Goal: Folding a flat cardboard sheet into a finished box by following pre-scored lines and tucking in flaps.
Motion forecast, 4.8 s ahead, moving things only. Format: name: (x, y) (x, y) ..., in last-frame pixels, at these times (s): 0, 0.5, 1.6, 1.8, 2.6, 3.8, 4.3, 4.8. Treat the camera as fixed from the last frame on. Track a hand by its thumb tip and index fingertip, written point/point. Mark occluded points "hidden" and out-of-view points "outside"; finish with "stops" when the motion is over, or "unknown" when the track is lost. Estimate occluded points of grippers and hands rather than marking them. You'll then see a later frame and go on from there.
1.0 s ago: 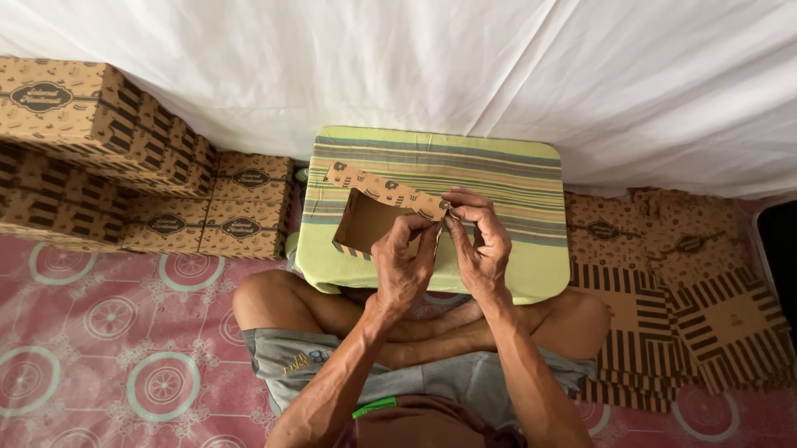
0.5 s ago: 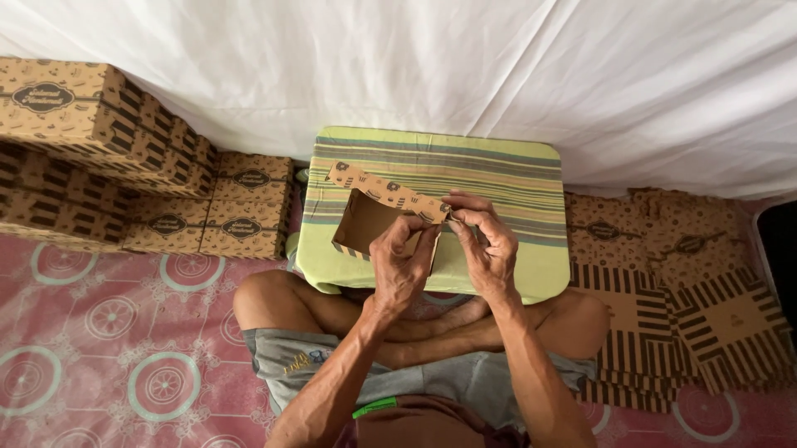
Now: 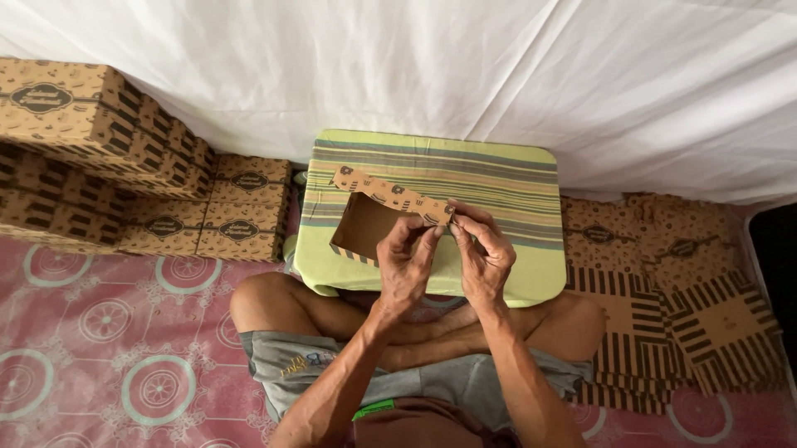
patterned brown cardboard box with lid: (386, 221) (385, 221) (382, 226) (382, 225) (382, 224) (394, 223) (400, 217) (405, 215)
left hand: (441, 230)/(437, 228) (442, 228)/(436, 223) (442, 227)/(431, 229) (438, 226)/(429, 230) (452, 226)/(437, 230) (363, 218)/(359, 209) (350, 181)/(345, 191) (351, 180)/(343, 198)
right hand: (451, 227)/(448, 222) (453, 227)/(450, 219) (451, 234)/(454, 229) (453, 234)/(454, 229) (452, 238)/(453, 229) (443, 205)/(451, 193) (467, 184)/(464, 169) (467, 180)/(473, 196)

